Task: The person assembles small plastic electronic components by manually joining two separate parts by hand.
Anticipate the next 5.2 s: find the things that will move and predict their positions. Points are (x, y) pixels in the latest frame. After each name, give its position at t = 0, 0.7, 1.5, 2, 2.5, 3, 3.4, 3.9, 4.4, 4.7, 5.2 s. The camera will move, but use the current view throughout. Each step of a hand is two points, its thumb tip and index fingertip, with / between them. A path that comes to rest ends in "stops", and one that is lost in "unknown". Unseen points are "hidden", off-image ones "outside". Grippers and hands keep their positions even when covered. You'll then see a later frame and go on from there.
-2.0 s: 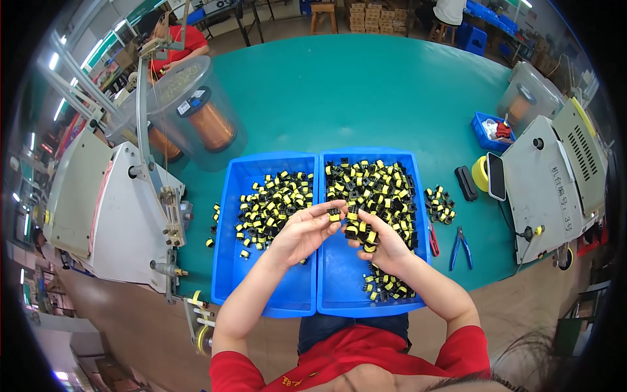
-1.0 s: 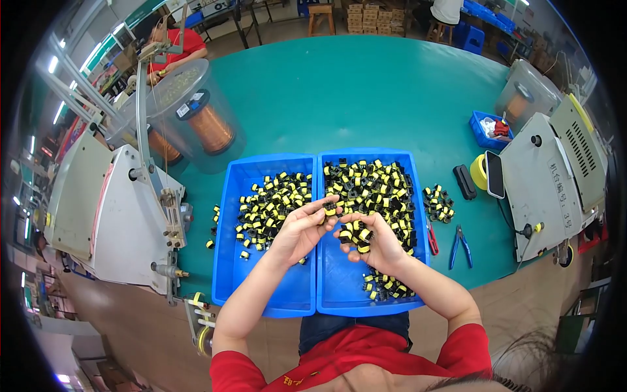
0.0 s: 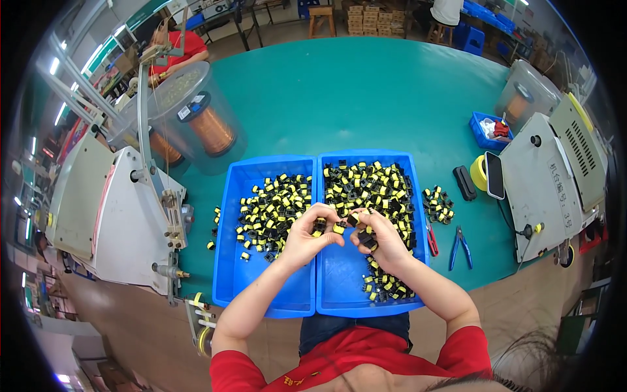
yellow and black bobbin: (318, 227) (323, 226) (315, 244) (322, 244) hidden hidden hidden hidden hidden hidden hidden
yellow and black bobbin: hidden hidden hidden hidden hidden hidden hidden (352, 209) (340, 204) (339, 207) (334, 212)
left hand: (342, 238)/(336, 220) (340, 226)/(343, 208) (322, 212)/(340, 217) (339, 220)/(343, 220) (356, 225)/(352, 221) (274, 199)/(266, 190) (342, 210)/(340, 205) (353, 215)/(352, 204) (334, 206)/(338, 193) (332, 208)/(340, 194) (327, 214)/(339, 199)
right hand: (363, 213)/(353, 213) (361, 213)/(350, 211) (351, 228)/(348, 208) (348, 233)/(345, 211) (352, 231)/(348, 205) (371, 208)/(356, 211) (364, 216)/(352, 209) (369, 209)/(357, 206) (367, 228)/(356, 217) (364, 213)/(354, 220) (364, 213)/(352, 215)

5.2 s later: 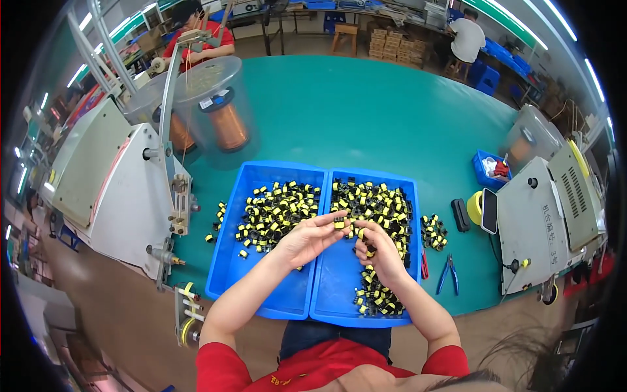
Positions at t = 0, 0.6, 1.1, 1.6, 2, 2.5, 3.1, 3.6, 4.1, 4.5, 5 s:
yellow and black bobbin: (339, 223) (334, 243) (325, 246) (330, 257) (325, 245) (326, 251) hidden hidden hidden hidden hidden
left hand: (333, 224)/(344, 212) (342, 232)/(347, 230) (331, 218)/(345, 222) (347, 239)/(354, 235) (342, 235)/(341, 221) (340, 234)/(349, 222) (280, 201)/(277, 191) (297, 202)/(294, 191) (302, 204)/(299, 195) (303, 207)/(301, 198) (305, 208)/(304, 202)
right hand: (367, 228)/(354, 229) (368, 231)/(357, 228) (365, 235)/(369, 216) (349, 248)/(351, 234) (352, 243)/(357, 223) (354, 243)/(356, 228) (360, 252)/(369, 232) (351, 259)/(354, 239) (339, 262)/(341, 242) (331, 266)/(334, 247) (332, 268)/(329, 249)

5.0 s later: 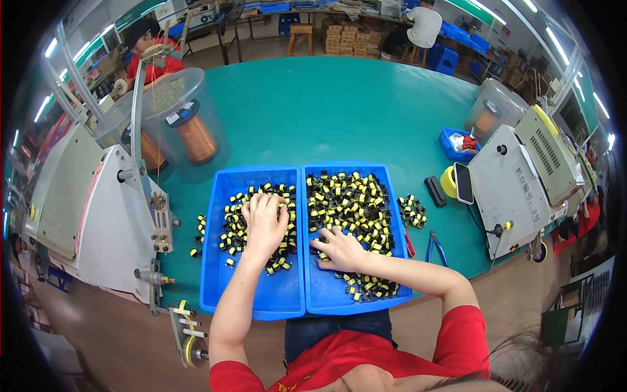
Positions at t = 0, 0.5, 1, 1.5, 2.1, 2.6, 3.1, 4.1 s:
handful of yellow and black bobbins: (324, 249) (322, 237) (336, 225) (339, 232) (343, 236) (338, 249) (342, 238) (346, 228)
yellow and black bobbin: hidden hidden hidden (323, 223) (314, 219) (307, 237) (309, 234) (314, 228)
left hand: (284, 208)/(282, 201) (288, 207)/(287, 201) (321, 228)/(316, 216) (322, 230)/(318, 217) (311, 220)/(317, 209) (329, 243)/(330, 229) (313, 222)/(319, 207) (312, 215)/(321, 212)
right hand: (319, 262)/(313, 244) (316, 245)/(315, 229) (343, 205)/(326, 212) (347, 211)/(326, 216) (348, 213)/(326, 223) (337, 226)/(321, 242) (347, 216)/(327, 228) (352, 209)/(332, 214)

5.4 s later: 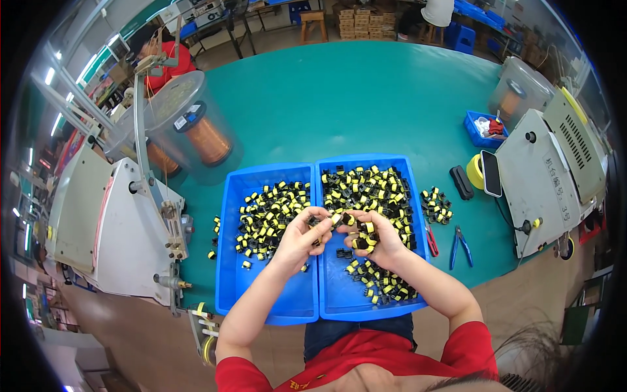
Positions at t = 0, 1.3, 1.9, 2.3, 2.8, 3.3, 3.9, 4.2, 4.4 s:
handful of yellow and black bobbins: (362, 234) (358, 234) (354, 238) (357, 241) (360, 236) (357, 248) (356, 241) (359, 245) (361, 248)
yellow and black bobbin: hidden hidden (338, 227) (337, 225) (335, 226) (322, 232) (321, 235) (322, 238) (326, 237)
left hand: (329, 222)/(329, 215) (332, 224)/(322, 213) (275, 205)/(265, 195) (341, 234)/(338, 216) (329, 224)/(338, 211) (338, 230)/(337, 217) (316, 213)/(334, 210) (316, 211)/(333, 216) (351, 242)/(349, 235)
right hand: (362, 213)/(344, 214) (368, 212)/(347, 211) (347, 222)/(345, 217) (349, 220)/(347, 220) (361, 207)/(349, 209) (350, 220)/(335, 219) (359, 221)/(344, 226) (359, 217)/(338, 224) (354, 226)/(336, 223)

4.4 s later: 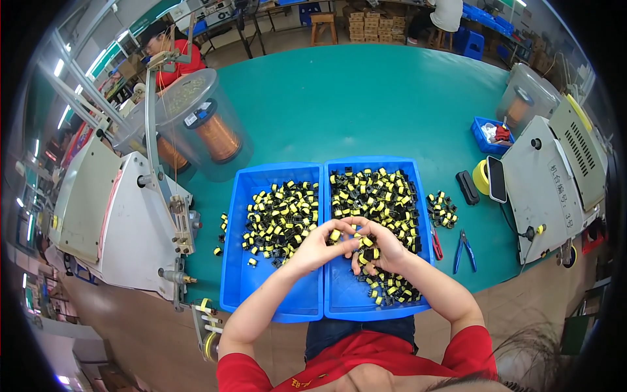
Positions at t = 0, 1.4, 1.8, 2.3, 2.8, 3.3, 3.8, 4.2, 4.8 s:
handful of yellow and black bobbins: (367, 249) (366, 247) (365, 252) (359, 242) (359, 238) hidden hidden hidden hidden
yellow and black bobbin: (333, 236) (324, 248) (318, 244) (309, 240) hidden hidden hidden hidden hidden
yellow and black bobbin: hidden hidden hidden hidden (352, 226) (329, 212) (334, 219) hidden hidden
left hand: (357, 242)/(355, 235) (328, 213)/(339, 216) (352, 236)/(345, 225) (322, 210)/(326, 210) (343, 232)/(344, 214) (320, 211)/(329, 197) (325, 215)/(340, 205) (300, 200)/(300, 189) (352, 262)/(342, 255)
right hand: (361, 226)/(343, 223) (364, 218)/(343, 209) (366, 209)/(342, 211) (362, 223)/(347, 227) (360, 218)/(349, 213) (345, 263)/(351, 246) (346, 277)/(343, 252) (344, 263)/(342, 243) (349, 256)/(348, 239)

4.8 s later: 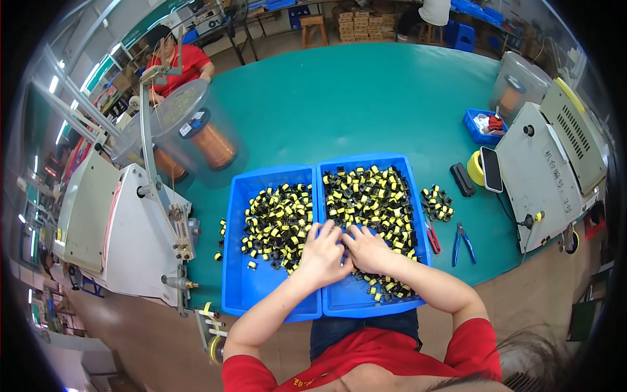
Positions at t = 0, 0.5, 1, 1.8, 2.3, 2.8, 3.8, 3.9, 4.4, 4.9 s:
handful of yellow and black bobbins: hidden hidden hidden hidden (350, 242) (351, 226) (351, 233) (354, 232) (349, 242) (348, 249)
left hand: (348, 260)/(339, 254) (341, 257)/(341, 245) (327, 223)/(336, 209) (324, 223)/(336, 207) (284, 203)/(281, 191) (331, 223)/(331, 207) (336, 228)/(334, 213) (333, 221)/(330, 211) (318, 213)/(327, 214) (333, 224)/(334, 217)
right hand: (346, 254)/(344, 238) (346, 270)/(345, 238) (349, 275)/(337, 246) (344, 270)/(332, 250) (343, 223)/(339, 221) (359, 208)/(336, 216) (356, 211)/(339, 219) (357, 210)/(342, 219) (350, 211)/(338, 240) (348, 215)/(334, 241)

